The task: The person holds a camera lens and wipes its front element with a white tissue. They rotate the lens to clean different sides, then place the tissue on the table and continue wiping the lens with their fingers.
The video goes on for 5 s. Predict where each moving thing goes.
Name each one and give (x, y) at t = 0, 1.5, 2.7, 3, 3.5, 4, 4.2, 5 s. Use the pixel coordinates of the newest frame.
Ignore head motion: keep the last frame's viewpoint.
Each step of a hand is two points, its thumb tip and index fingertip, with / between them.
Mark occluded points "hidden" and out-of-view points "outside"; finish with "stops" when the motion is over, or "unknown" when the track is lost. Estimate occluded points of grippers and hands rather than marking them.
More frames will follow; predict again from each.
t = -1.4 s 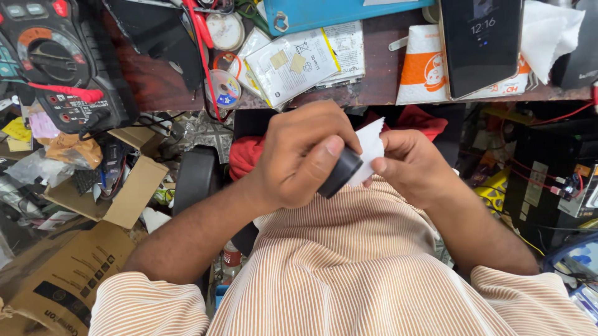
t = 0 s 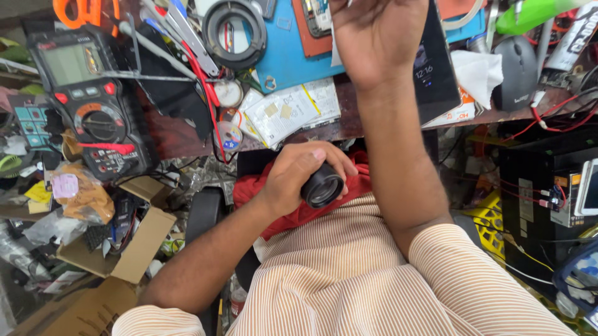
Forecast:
black cylindrical lens: (322, 187) (314, 183) (309, 140) (348, 132) (392, 143) (372, 137) stops
white cleaning tissue: hidden outside outside outside outside outside outside (347, 5)
left hand: (316, 151)/(341, 178) (308, 147)/(331, 174) (292, 105)/(325, 127) (324, 87)/(372, 113) (367, 97)/(415, 123) (346, 94)/(395, 118) stops
right hand: outside outside outside outside outside outside outside (365, 9)/outside

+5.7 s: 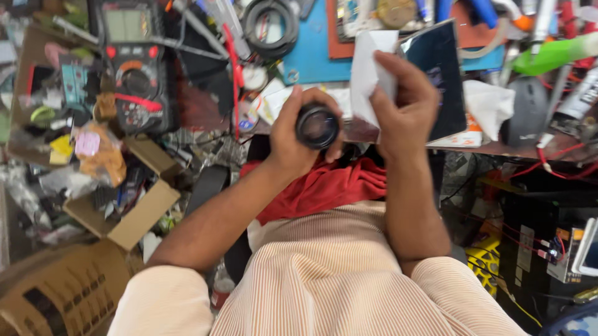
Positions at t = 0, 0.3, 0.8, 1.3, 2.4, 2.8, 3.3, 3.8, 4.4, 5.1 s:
black cylindrical lens: (317, 126) (312, 110) (325, 86) (344, 135) (338, 128) (324, 121) (331, 120) stops
white cleaning tissue: (372, 75) (383, 100) (347, 90) stops
left hand: (290, 89)/(331, 113) (281, 76)/(324, 97) (335, 111)/(328, 60) (353, 170)/(340, 118) (331, 129)/(326, 117) (306, 98)/(305, 83) (314, 103)/(313, 91) stops
right hand: (373, 87)/(384, 54) (377, 101)/(395, 79) (360, 83)/(374, 72) (366, 104)/(345, 104) (353, 119)/(342, 130) (322, 139)/(339, 107) (331, 142)/(334, 100) (332, 134)/(332, 103) (320, 147)/(333, 103) (325, 143)/(329, 118)

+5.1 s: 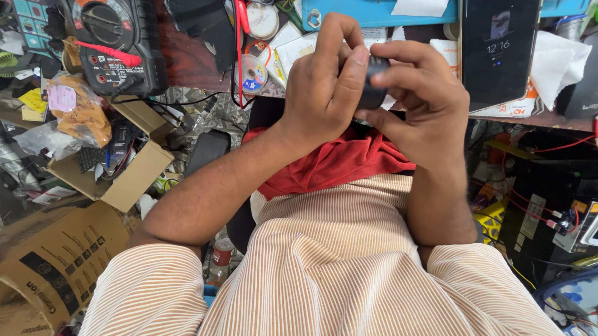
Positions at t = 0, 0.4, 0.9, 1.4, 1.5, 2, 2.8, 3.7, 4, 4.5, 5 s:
black cylindrical lens: (375, 82) (397, 65) (407, 69) (404, 73) (401, 70) (398, 75) (403, 73) (400, 75) (403, 73) (406, 78) (428, 75)
thin black adapter ring: hidden (376, 61) (387, 67) (385, 69) (382, 68) (380, 72) (387, 71) (382, 69) (384, 69) (386, 76) (383, 54)
left hand: (358, 50)/(355, 42) (371, 56)/(370, 28) (394, 119)/(388, 15) (396, 107)/(406, 29) (397, 108)/(399, 30) (393, 111)/(405, 29) (398, 111)/(406, 28) (393, 97)/(391, 31) (401, 100)/(398, 44) (393, 107)/(402, 47) (381, 62)/(388, 25)
right hand: (364, 112)/(377, 79) (377, 86)/(405, 80) (385, 98)/(422, 78) (384, 101)/(414, 83) (383, 99)/(412, 85) (382, 99)/(409, 84) (382, 99)/(412, 84) (384, 102)/(413, 88) (386, 100)/(415, 88) (389, 102)/(419, 89) (403, 109)/(458, 73)

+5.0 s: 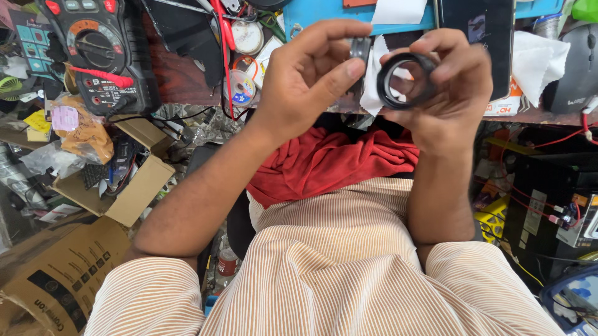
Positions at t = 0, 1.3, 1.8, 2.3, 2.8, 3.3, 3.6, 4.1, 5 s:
black cylindrical lens: (406, 80) (422, 70) (369, 87) (353, 78) (351, 76) (361, 84) (361, 85) (360, 83) (368, 77)
thin black adapter ring: (359, 63) (327, 38) (325, 33) stops
white cleaning tissue: (374, 78) (374, 78) (374, 78) (394, 102) (461, 143) (437, 127) (439, 141) (453, 121) (393, 96)
left hand: (359, 71)/(364, 35) (349, 65)/(341, 20) (329, 67)/(386, 55) (308, 53)/(371, 41) (309, 47)/(371, 43) (321, 57)/(384, 54) (321, 58)/(383, 56) (320, 59)/(377, 54) (342, 65)/(382, 54)
right hand: (385, 114)/(434, 77) (390, 100)/(486, 59) (409, 84)/(433, 66) (408, 113)/(416, 100) (473, 143)/(481, 133) (462, 147)/(460, 132) (490, 153)/(478, 140) (480, 103)/(462, 103) (379, 97)/(401, 93)

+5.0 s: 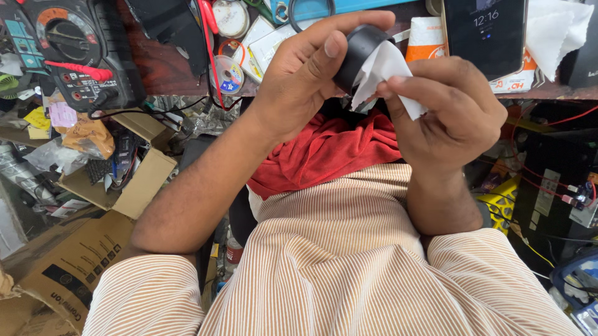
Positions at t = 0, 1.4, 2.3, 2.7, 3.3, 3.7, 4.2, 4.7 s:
black cylindrical lens: (360, 56) (293, 31) (348, 52) (359, 55) (344, 65) (344, 54) (350, 54) (351, 54)
white cleaning tissue: (386, 77) (310, 55) (387, 56) (377, 66) (380, 73) (365, 75) (371, 68) (368, 77)
left hand: (328, 43)/(375, 29) (289, 78)/(281, 13) (330, 68)/(353, 16) (332, 72)/(357, 16) (302, 42)/(356, 26) (303, 40)/(357, 28) (323, 53)/(353, 19) (339, 74)/(348, 18)
right hand: (373, 78)/(396, 72) (328, 82)/(325, 67) (379, 75)/(364, 47) (381, 82)/(363, 66) (370, 80)/(367, 78) (358, 94)/(344, 76) (372, 92)/(352, 76) (372, 84)/(360, 76)

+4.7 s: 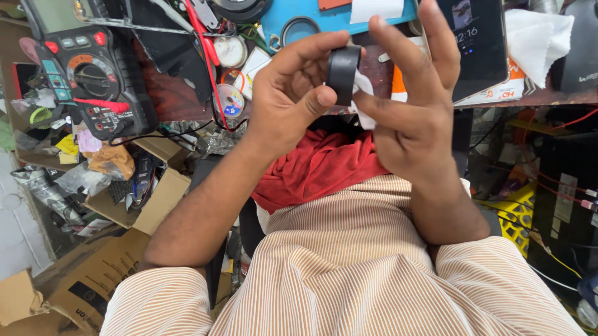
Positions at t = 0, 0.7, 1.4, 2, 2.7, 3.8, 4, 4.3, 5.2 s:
black cylindrical lens: (343, 76) (360, 80) (360, 87) (339, 73) (338, 73) (339, 67) (343, 67) (344, 68) (351, 115)
white cleaning tissue: (363, 96) (390, 92) (392, 98) (361, 78) (352, 85) (362, 69) (351, 107) (363, 84) (526, 54)
left hand: (331, 96)/(339, 42) (362, 122)/(332, 40) (365, 122)/(337, 81) (341, 108)/(302, 40) (329, 102)/(303, 29) (344, 106)/(302, 39) (344, 103)/(299, 31) (350, 104)/(312, 41) (320, 141)/(314, 20)
right hand: (367, 102)/(355, 95) (398, 119)/(378, 99) (376, 117)/(369, 108) (369, 87)/(365, 92) (355, 91)/(351, 101) (366, 95)/(361, 88) (373, 103)/(366, 98) (367, 107)/(349, 84) (544, 85)/(517, 49)

